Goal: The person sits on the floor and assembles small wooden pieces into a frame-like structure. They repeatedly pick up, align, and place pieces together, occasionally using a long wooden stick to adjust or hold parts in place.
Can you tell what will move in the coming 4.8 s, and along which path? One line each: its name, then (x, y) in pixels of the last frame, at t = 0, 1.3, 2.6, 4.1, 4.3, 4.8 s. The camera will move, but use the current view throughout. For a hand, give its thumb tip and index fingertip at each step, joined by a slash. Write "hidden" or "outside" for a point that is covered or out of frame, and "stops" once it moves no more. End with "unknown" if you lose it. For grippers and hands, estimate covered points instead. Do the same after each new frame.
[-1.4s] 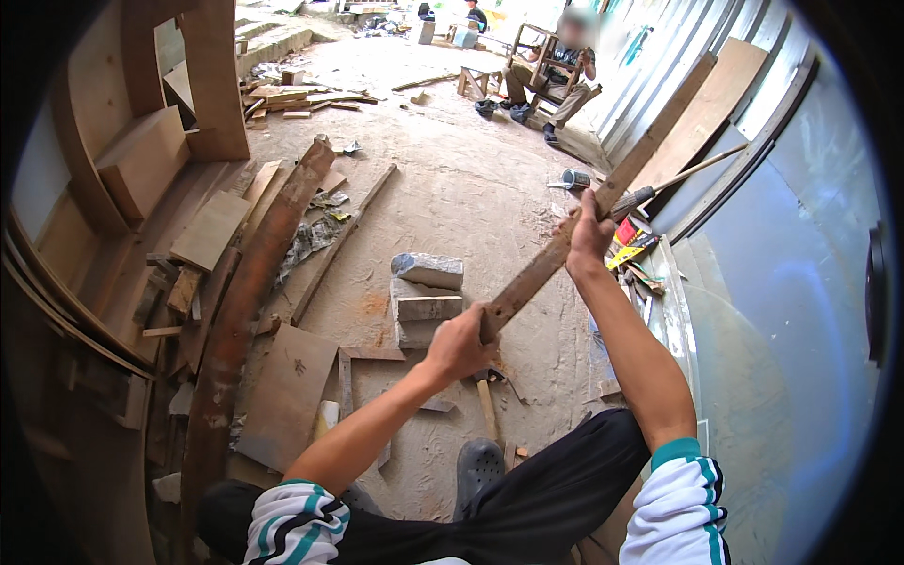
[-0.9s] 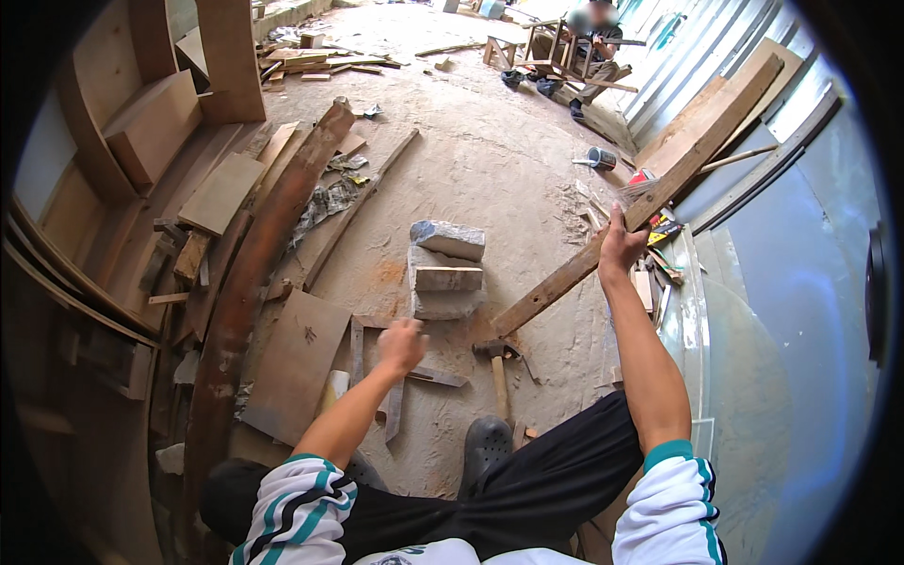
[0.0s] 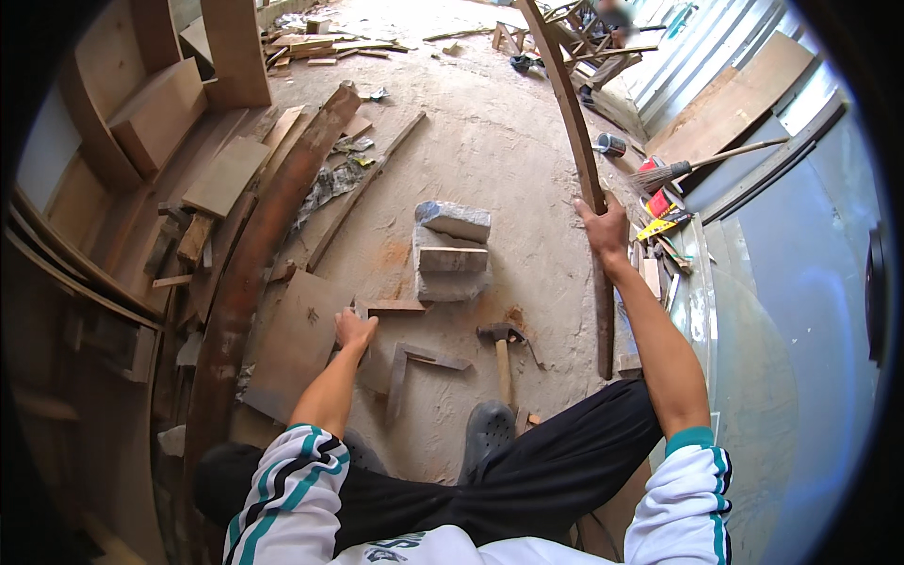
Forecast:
long brown wooden plank: (588, 177) (519, 186) (541, 186) (525, 166) (520, 180) (527, 190)
L-shaped wooden frame piece: (362, 308) (412, 254) (482, 284) (457, 295) (454, 305) (442, 293)
left hand: (374, 322)/(351, 309) (411, 252)/(412, 257) (479, 284)/(483, 279) (474, 312)/(471, 295) (473, 314)/(471, 308) (444, 270)/(455, 303)
right hand: (580, 200)/(591, 194) (511, 222)/(518, 204) (539, 148)/(544, 158) (495, 229)/(506, 196) (494, 229)/(508, 198) (508, 208)/(519, 187)

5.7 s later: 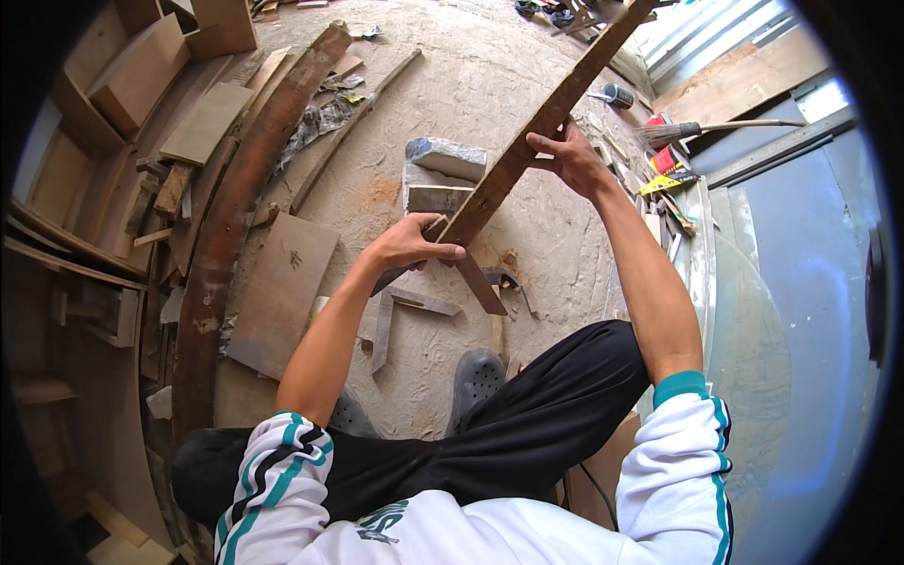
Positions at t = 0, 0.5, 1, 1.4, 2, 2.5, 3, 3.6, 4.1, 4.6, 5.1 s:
long brown wooden plank: (545, 121) (544, 125) (541, 124) (539, 118) (595, 135) (583, 143) (504, 182) (482, 236) (479, 234) (485, 234) (481, 215)
L-shaped wooden frame piece: (438, 229) (436, 231) (437, 231) (430, 229) (428, 227) (405, 218) (326, 196) (324, 208) (333, 196) (332, 197) (323, 173)
left hand: (466, 256)/(452, 243) (462, 263)/(447, 248) (464, 264)/(449, 250) (455, 260)/(442, 245) (445, 256)/(435, 241) (421, 247)/(416, 219) (343, 234)/(335, 217) (334, 248)/(327, 231) (347, 233)/(338, 218) (345, 238)/(335, 219) (345, 200)/(316, 175)
right hand: (528, 137)/(538, 114) (527, 141)/(538, 116) (526, 136)/(536, 110) (521, 138)/(534, 107) (579, 121)/(599, 121) (544, 183)/(579, 130) (511, 186)/(503, 169) (468, 255)/(480, 248) (459, 249)/(477, 244) (355, 247)/(362, 213) (359, 213)/(357, 193)

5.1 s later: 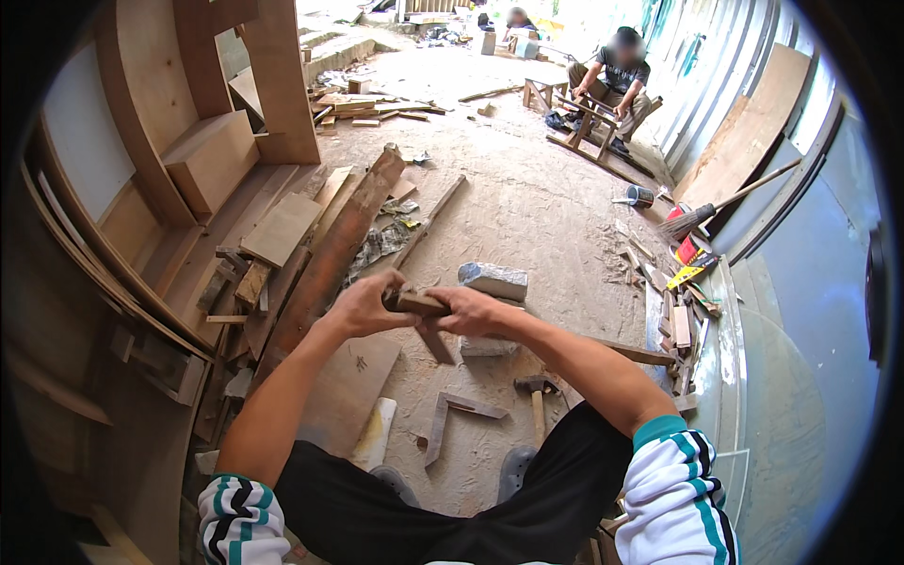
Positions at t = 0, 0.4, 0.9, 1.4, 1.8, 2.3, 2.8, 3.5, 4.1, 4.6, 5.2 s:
long brown wooden plank: (523, 331) (530, 288) (531, 272) (519, 275) (521, 286) (522, 296) (516, 302) (490, 305) (494, 283) (506, 250) (514, 246)
L-shaped wooden frame piece: (398, 295) (424, 232) (441, 204) (396, 195) (412, 206) (424, 216) (430, 225) (377, 230) (382, 223) (376, 214) (362, 215)
left hand: (416, 318)/(392, 296) (418, 275)/(412, 282) (440, 236)/(430, 206) (380, 219)/(388, 208) (369, 222)/(403, 218) (400, 234)/(419, 246) (430, 255)/(426, 252) (378, 253)/(376, 261) (383, 250)/(379, 255) (378, 245)/(376, 240) (365, 238)/(369, 245)
right hand: (426, 329)/(424, 313) (445, 267)/(451, 244) (459, 255)/(462, 230) (435, 247)/(444, 227) (418, 270)/(429, 255) (418, 280)/(431, 269) (415, 283)/(421, 273) (469, 327)/(474, 314) (488, 304)/(492, 297) (496, 265)/(502, 249) (490, 256)/(497, 240)

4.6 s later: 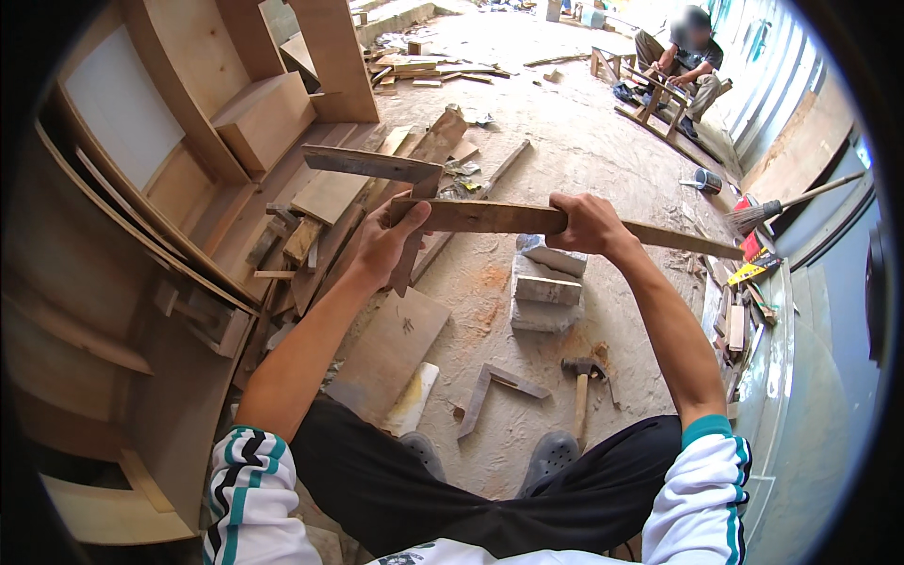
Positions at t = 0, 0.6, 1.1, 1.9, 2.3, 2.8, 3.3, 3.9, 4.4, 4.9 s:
long brown wooden plank: (565, 222) (574, 218) (572, 217) (566, 219) (572, 217) (568, 219) (565, 219) (556, 245) (535, 294) (542, 347)
L-shaped wooden frame piece: (427, 174) (412, 174) (411, 174) (412, 173) (413, 167) (419, 167) (419, 165) (417, 193) (403, 271) (423, 341)
left hand: (427, 206)/(427, 201) (414, 198)/(419, 206) (414, 195)/(420, 206) (415, 194)/(417, 208) (415, 190)/(417, 203) (422, 189)/(424, 203) (419, 189)/(421, 201) (423, 208)/(416, 221) (409, 283)/(409, 297) (425, 347)/(431, 359)
right hand: (554, 237)/(562, 220) (548, 226)/(556, 210) (547, 228)/(557, 210) (545, 233)/(554, 211) (532, 234)/(552, 203) (538, 237)/(546, 198) (540, 235)/(549, 195) (536, 256)/(535, 224) (520, 305)/(519, 285) (523, 361)/(520, 345)

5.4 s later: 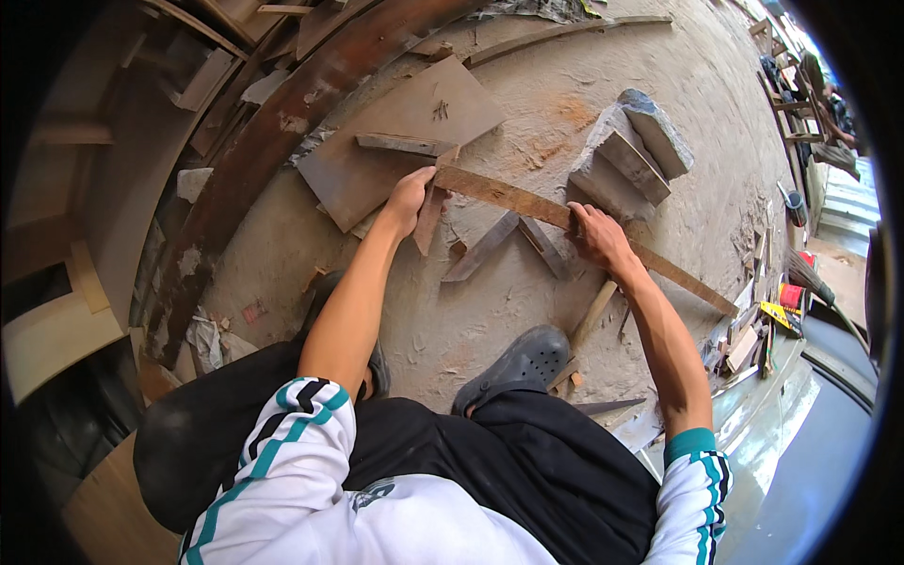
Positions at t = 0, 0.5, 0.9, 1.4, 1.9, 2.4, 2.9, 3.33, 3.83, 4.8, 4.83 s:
left hand: (431, 167)/(450, 175) (435, 176)/(442, 174) (441, 181)/(440, 176) (448, 183)/(438, 177) (448, 180)/(441, 173) (442, 181)/(435, 174) (454, 210)/(440, 175) (451, 206)/(434, 176) (446, 210)/(434, 182) stops
right hand: (573, 234)/(570, 207) (569, 237)/(570, 211) (573, 236)/(569, 211) (577, 235)/(570, 212) (579, 235)/(570, 210) (576, 234)/(566, 211) (561, 236)/(561, 204) (516, 221)/(512, 191) (519, 224)/(511, 193) (519, 232)/(512, 197) (519, 232)/(512, 197)

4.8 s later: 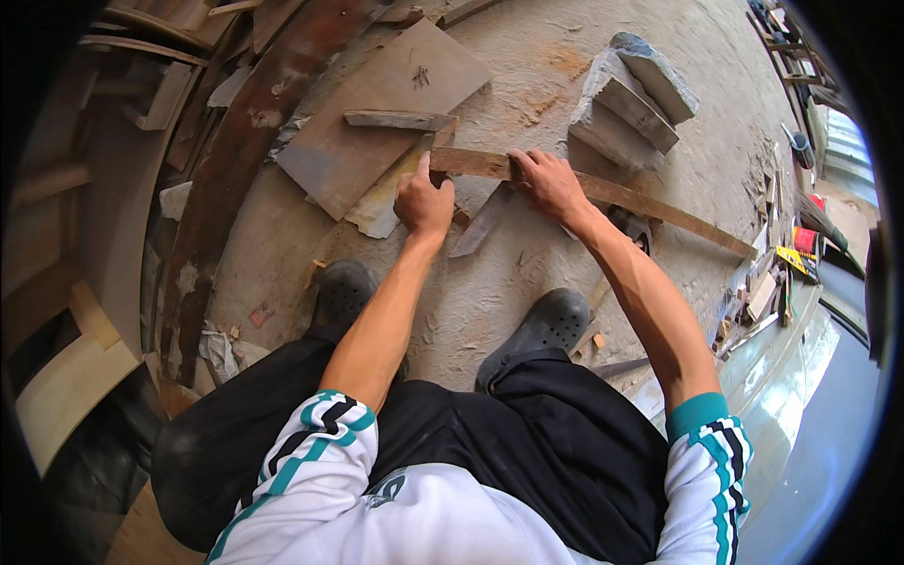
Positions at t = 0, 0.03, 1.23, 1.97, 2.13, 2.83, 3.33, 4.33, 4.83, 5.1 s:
long brown wooden plank: (593, 186) (595, 187) (625, 193) (614, 188) stops
thin grey wooden strip: hidden hidden hidden hidden hidden (541, 358) (553, 353) (750, 221) (598, 146) (560, 156)
left hand: (445, 182)/(427, 153) (445, 181)/(427, 152) (448, 172)/(417, 135) (528, 206)/(504, 139) (513, 198)/(494, 138) (571, 146)/(549, 125) (508, 101)/(491, 92) (567, 3)/(534, 44) (471, 111)/(472, 106) (431, 134)/(424, 130)
right hand: (523, 188)/(511, 152) (523, 188)/(510, 152) (518, 188)/(574, 141) (570, 201)/(597, 169) (576, 219)/(615, 201) (622, 321)/(624, 326) (576, 328)/(578, 337) (712, 79)/(717, 53) (491, 133)/(497, 113) (537, 164)/(537, 137)

